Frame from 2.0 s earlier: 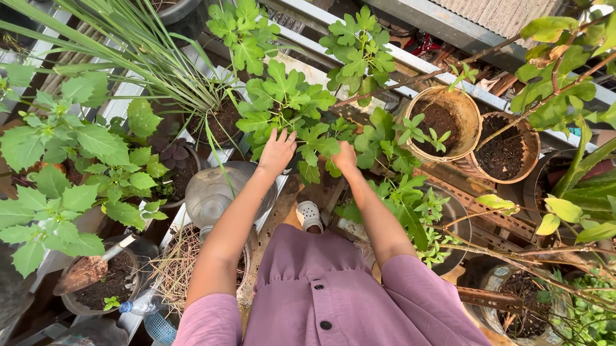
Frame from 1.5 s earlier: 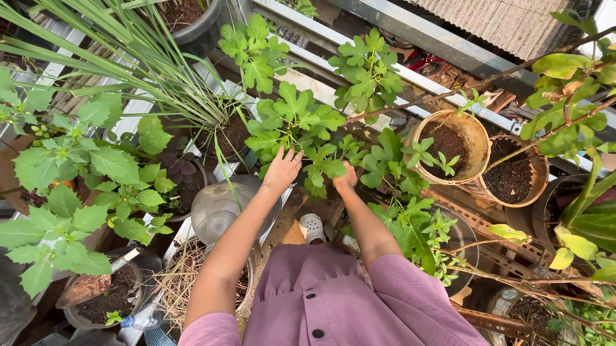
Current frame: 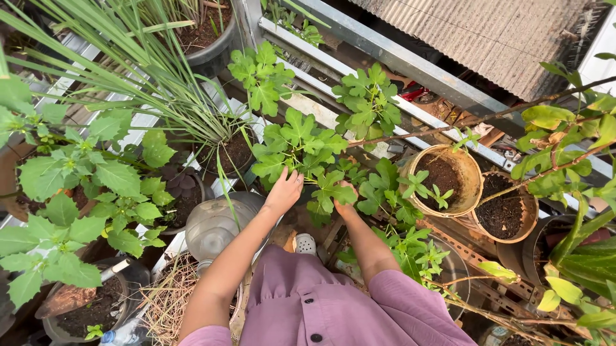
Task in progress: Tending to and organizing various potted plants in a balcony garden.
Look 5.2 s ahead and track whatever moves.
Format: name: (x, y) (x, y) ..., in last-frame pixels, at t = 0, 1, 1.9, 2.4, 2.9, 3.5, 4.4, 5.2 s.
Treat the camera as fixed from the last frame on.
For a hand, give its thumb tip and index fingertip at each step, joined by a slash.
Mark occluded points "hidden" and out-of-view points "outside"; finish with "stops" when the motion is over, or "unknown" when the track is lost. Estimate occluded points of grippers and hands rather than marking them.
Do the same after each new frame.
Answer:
small green leaf piece: hidden hidden (172, 334) (165, 323) hidden hidden hidden hidden
left hand: (294, 191)/(300, 178) (235, 250)/(242, 231) outside outside outside outside outside outside
right hand: (342, 185)/(343, 184) (340, 192)/(337, 185) (171, 319)/(172, 317) (168, 311)/(167, 307) (165, 309)/(166, 298) (140, 325)/(134, 322) (163, 344)/(155, 332) (190, 305)/(181, 296)

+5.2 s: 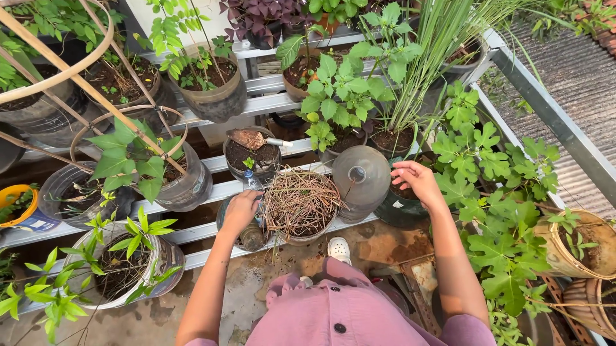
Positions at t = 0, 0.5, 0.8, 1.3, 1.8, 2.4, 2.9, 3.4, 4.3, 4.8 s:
leafy plant stem with serrated leaves: (337, 91) (337, 91) (337, 91) (294, 73) (278, 87) (257, 95) (255, 99) (252, 100) (249, 114) (243, 112)
pale green leaf: hidden hidden hidden hidden hidden hidden hidden (316, 89) (272, 158) (272, 158)
left hand: (258, 202)/(262, 192) (303, 154)/(306, 145) (328, 125)/(334, 114) (301, 102)/(301, 90) (289, 106)/(290, 102) (273, 114)/(273, 110) (271, 119)/(272, 113) (269, 120)/(269, 115) (268, 130)/(269, 124) (263, 129)/(264, 122)
right hand: (399, 170)/(394, 164) (370, 151)/(365, 147) (357, 144)/(352, 141) (351, 145)/(345, 143) (321, 138)/(317, 132) (310, 125)/(310, 123) (312, 128)/(313, 129) (313, 123)/(314, 123) (295, 191)/(295, 192) (306, 134)/(305, 133)

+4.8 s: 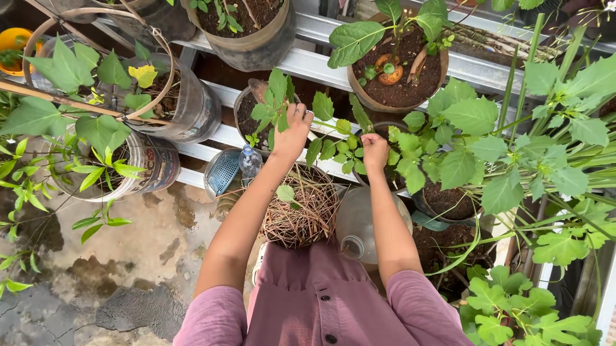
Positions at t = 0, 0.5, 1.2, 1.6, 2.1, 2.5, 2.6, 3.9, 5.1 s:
leafy plant stem with serrated leaves: (274, 104) (279, 109) (271, 112) (269, 110) (267, 111) (266, 112) (265, 112) (272, 121) (314, 155)
small yellow-green leaf: (344, 126) (344, 126) (344, 126) (344, 126) (344, 126) (344, 126) (344, 126) hidden (350, 207)
darker green leaf: hidden hidden hidden (351, 141) (348, 135) (353, 137) (371, 136) hidden (344, 247)
left hand: (300, 128)/(305, 117) (307, 127)/(311, 118) (300, 128)/(304, 118) (300, 127)/(304, 118) (297, 128)/(301, 118) (295, 129)/(301, 118) (295, 129)/(301, 117) (300, 140)/(306, 127) (302, 191)/(320, 184)
right hand: (364, 137)/(364, 135) (348, 130)/(345, 130) (366, 145)/(365, 146) (368, 117)/(366, 116) (360, 107)/(357, 108) (356, 110)/(355, 109) (357, 110)/(356, 110) (373, 127)/(370, 129) (348, 208)/(344, 209)

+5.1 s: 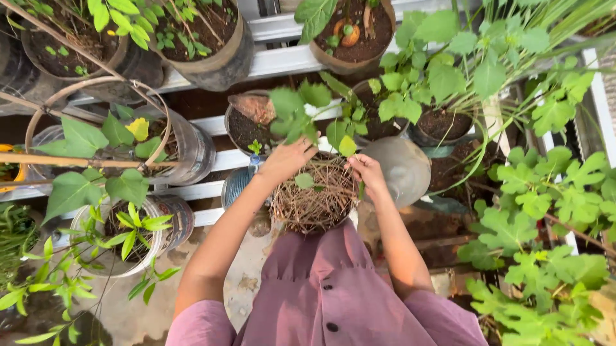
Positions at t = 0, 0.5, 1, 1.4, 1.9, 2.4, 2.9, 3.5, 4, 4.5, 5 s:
leafy plant stem with serrated leaves: (296, 111) (369, 98) (369, 98) (369, 98) (369, 98) (369, 98) (369, 98) (369, 98) (363, 80) (342, 81) (328, 93)
small yellow-green leaf: (347, 146) (323, 188) (322, 180) stops
darker green leaf: (361, 190) (341, 218) (345, 209) (333, 203) (327, 199) stops
left hand: (304, 157)/(316, 144) (283, 190)/(298, 180) (262, 202)/(268, 193) (261, 200)/(267, 192) (260, 202)/(266, 193) (281, 192)/(276, 191) (370, 186)/(375, 184) (415, 112)/(426, 96) (384, 74)/(386, 65) (359, 74)/(365, 66) (363, 76)/(362, 74)
right hand: (350, 159)/(347, 162) (330, 190)/(329, 189) (353, 188)/(351, 183) (340, 182)/(340, 180) (370, 177)/(357, 177) (383, 176)/(378, 175) (430, 160)/(425, 158) (441, 145)/(434, 144) (410, 106)/(408, 102) (377, 88)/(379, 85) (376, 98)/(375, 96)

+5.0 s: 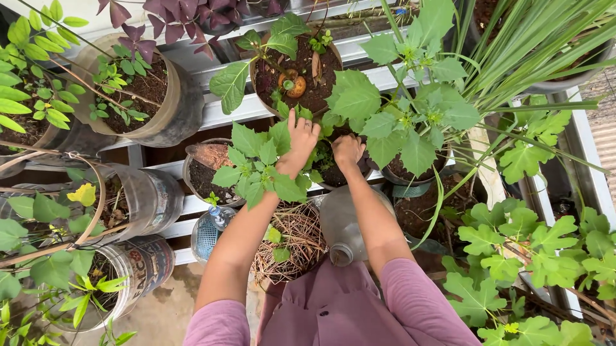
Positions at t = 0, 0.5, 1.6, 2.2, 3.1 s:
leafy plant stem with serrated leaves: (256, 168) (251, 172) (247, 172) (241, 175) (249, 169)
left hand: (314, 129)/(313, 127) (311, 132)/(311, 130) (305, 133)/(305, 129) (299, 135)/(301, 129) (304, 129)/(305, 125)
right hand: (335, 145)/(334, 143) (339, 148)/(341, 147) (335, 141)/(334, 136) (349, 144)/(349, 144) (318, 147)/(315, 144)

